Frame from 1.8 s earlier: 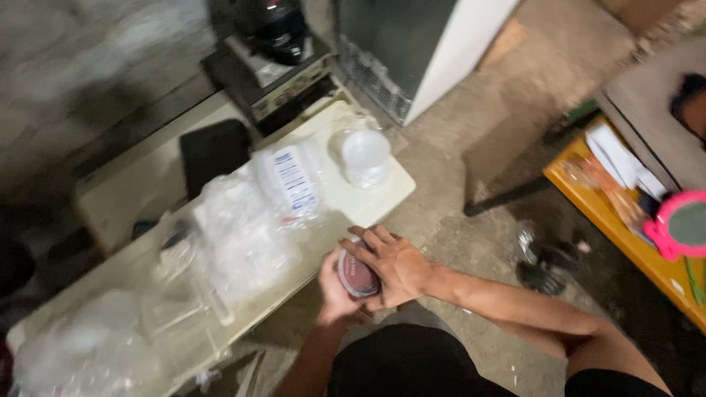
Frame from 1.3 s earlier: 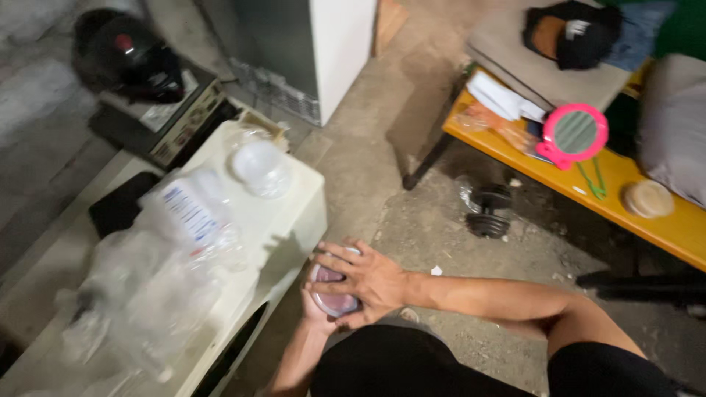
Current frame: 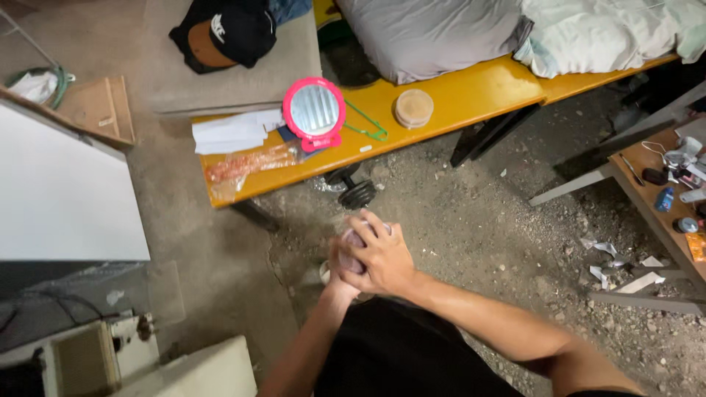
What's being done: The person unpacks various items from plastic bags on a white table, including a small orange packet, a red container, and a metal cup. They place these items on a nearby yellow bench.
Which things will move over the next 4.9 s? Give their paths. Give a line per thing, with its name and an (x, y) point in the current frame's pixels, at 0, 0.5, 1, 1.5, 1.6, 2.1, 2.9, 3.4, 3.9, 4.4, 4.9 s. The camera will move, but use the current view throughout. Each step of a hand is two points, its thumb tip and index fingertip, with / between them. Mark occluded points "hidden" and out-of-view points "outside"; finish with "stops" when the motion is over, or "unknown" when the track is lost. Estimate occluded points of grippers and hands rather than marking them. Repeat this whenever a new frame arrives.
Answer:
round lidded container with red contents: (355, 249) (397, 159) (413, 98) (409, 106) (409, 106) hidden hidden hidden hidden hidden hidden
left hand: (340, 239)/(367, 225) (357, 168)/(365, 165) (353, 195)/(358, 193) (363, 183)/(347, 172) (363, 211)/(342, 200) outside outside outside outside outside outside
right hand: (344, 275)/(337, 243) (410, 152)/(402, 153) (409, 91)/(417, 97) (342, 175)/(327, 184) (316, 222)/(314, 261) outside outside outside outside outside outside

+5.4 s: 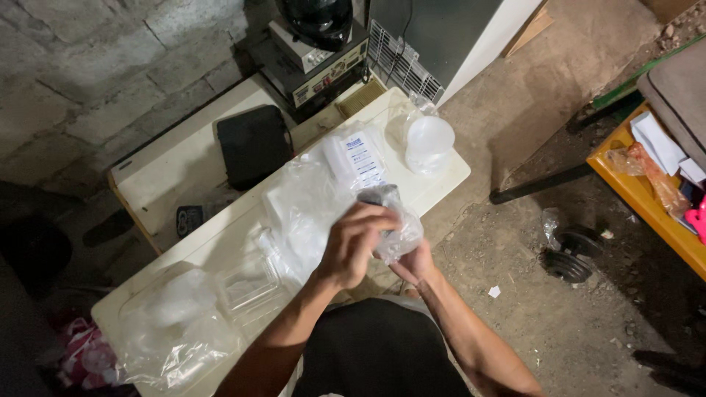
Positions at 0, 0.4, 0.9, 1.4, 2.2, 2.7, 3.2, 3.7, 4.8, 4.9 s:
gray metal cup: (388, 215) (370, 210) (365, 224) (357, 241) (424, 202) (488, 146) (532, 172) (576, 212) (665, 297) (687, 285)
translucent white plastic bag: (399, 234) (393, 226) (394, 207) (450, 207) (409, 274) (469, 256) (523, 213) (555, 248) outside outside
small clear plastic cup wrap: hidden hidden (364, 222) (357, 237) (415, 200) (467, 146) (508, 170) (547, 210) (701, 293) outside
left hand: (374, 231)/(393, 226) (393, 220)/(361, 183) (367, 213)/(353, 183) (343, 223)/(364, 193) (419, 190)/(427, 182) (482, 159)/(448, 122) (519, 182)/(494, 144) (553, 244)/(545, 198) (658, 262)/(675, 281) (678, 257)/(698, 286)
right hand: (400, 226)/(377, 212) (411, 213)/(393, 198) (414, 213)/(414, 206) (492, 209)/(482, 193) (423, 249)/(424, 243) (475, 239)/(478, 224) (543, 192)/(544, 190) (572, 227)/(572, 214) outside outside

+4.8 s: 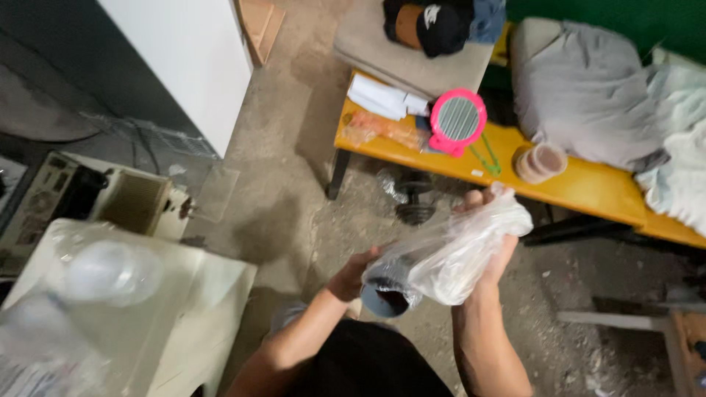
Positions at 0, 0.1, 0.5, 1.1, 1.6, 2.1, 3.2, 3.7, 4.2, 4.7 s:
gray metal cup: (387, 287) (389, 271) (386, 213) (393, 158) (375, 162) (356, 170) (273, 223) (196, 294) (183, 226) (257, 176)
translucent white plastic bag: (472, 251) (497, 223) (447, 140) (421, 96) (390, 123) (389, 138) (395, 126) stops
small clear plastic cup wrap: (406, 265) (428, 243) (413, 181) (401, 135) (396, 150) (400, 153) hidden hidden hidden hidden
left hand: (379, 244)/(410, 242) (388, 230)/(421, 242) (375, 185)/(392, 192) (379, 136)/(401, 141) (352, 157)/(370, 151) (332, 173)/(342, 164) (244, 244)/(258, 219) (218, 313)/(168, 308) (185, 233)/(120, 217) (269, 191)/(235, 146)
right hand: (514, 194)/(496, 195) (533, 187)/(517, 176) (477, 125)/(468, 119) (448, 73)/(437, 69) (387, 80)/(380, 89) (373, 99)/(378, 86) (301, 227)/(268, 193) (210, 307)/(168, 280) (197, 250)/(182, 234) (310, 217)/(310, 206)

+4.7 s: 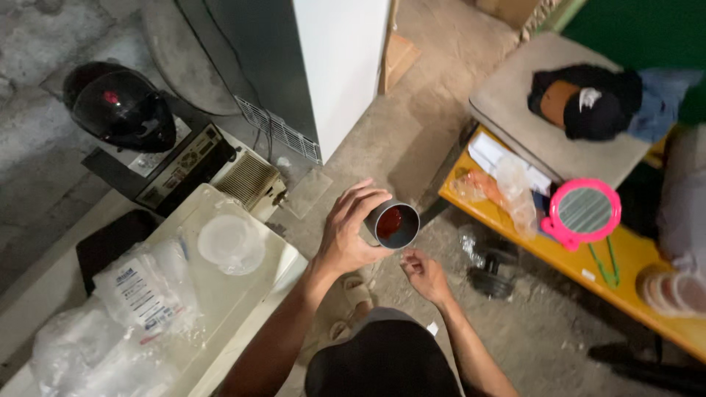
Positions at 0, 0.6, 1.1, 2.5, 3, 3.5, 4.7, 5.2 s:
gray metal cup: (393, 225) (422, 250) (468, 242) (510, 200) (524, 205) (522, 198) (667, 396) outside
small clear plastic cup wrap: hidden hidden (526, 209) (532, 166) (544, 173) (529, 185) (645, 388) outside
left hand: (395, 240)/(387, 195) (433, 272)/(420, 229) (487, 259)/(471, 221) (521, 223)/(507, 186) (542, 227)/(536, 190) (536, 209)/(523, 194) (598, 384)/(593, 358) outside
right hand: (404, 263)/(406, 252) (426, 288)/(423, 276) (532, 199)/(534, 196) (531, 168)/(526, 163) (538, 193)/(530, 183) (533, 259)/(522, 239) outside/(663, 396) outside

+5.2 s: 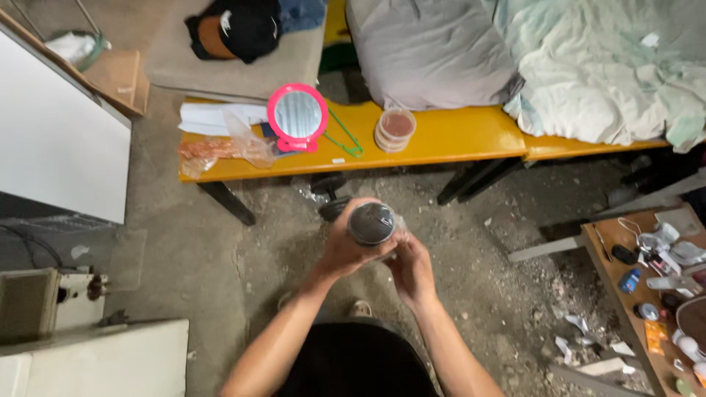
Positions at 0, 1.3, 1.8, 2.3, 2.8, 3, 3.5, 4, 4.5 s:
gray metal cup: (372, 225) (397, 145) (430, 161) (421, 122) (414, 124) (414, 124) hidden hidden hidden
small clear plastic cup wrap: (377, 229) (400, 145) (431, 165) (417, 132) (411, 138) (411, 138) hidden hidden hidden
left hand: (394, 244)/(378, 205) (413, 153)/(399, 126) (439, 174)/(418, 151) (390, 222)/(381, 219) (343, 232)/(337, 232) (293, 252)/(287, 248) (246, 298)/(237, 289) (153, 328)/(144, 330) outside
right hand: (407, 237)/(391, 232) (400, 198)/(406, 171) (427, 164)/(424, 145) (408, 130)/(413, 106) (343, 148)/(341, 126) (270, 175)/(264, 153) (224, 232)/(220, 230) (160, 302)/(155, 307) outside

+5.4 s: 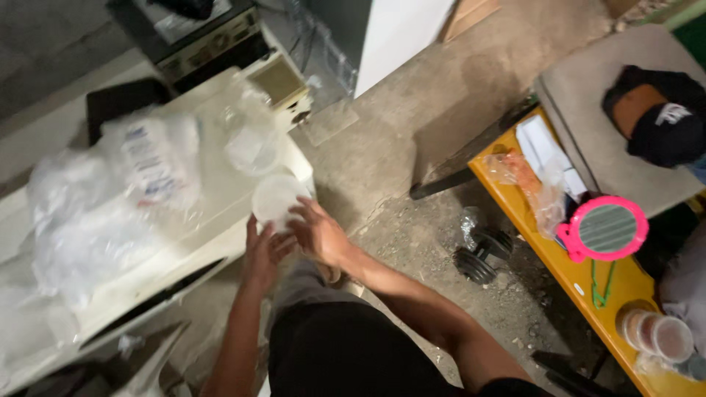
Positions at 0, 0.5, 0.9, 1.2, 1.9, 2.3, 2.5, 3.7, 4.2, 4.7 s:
stack of round translucent tubs: (279, 202) (238, 229) (228, 218) (236, 185) (251, 148) (255, 155) (229, 164) outside (19, 197) (177, 130)
stack of round clear lids: (254, 149) (254, 149) (254, 149) (254, 149) hidden hidden hidden outside (27, 181) hidden
crinkled clear plastic wrapper: (245, 107) (245, 107) (228, 105) (240, 90) (275, 100) (275, 106) (252, 112) (53, 166) (108, 209) (231, 165)
left hand: (270, 225)/(261, 211) (227, 241)/(215, 228) (213, 229)/(210, 212) (218, 193)/(221, 174) (240, 147)/(241, 140) (240, 158)/(225, 158) (213, 169)/(206, 158) outside (35, 219)/outside (189, 162)/(182, 142)
right hand: (300, 233)/(291, 224) (278, 179)/(286, 162) (241, 131)/(236, 122) (254, 92)/(253, 91) (266, 121)/(261, 117) (258, 123)/(253, 124) (255, 126)/(247, 124) (50, 160)/(32, 156) (94, 170)/(95, 188) (221, 121)/(211, 120)

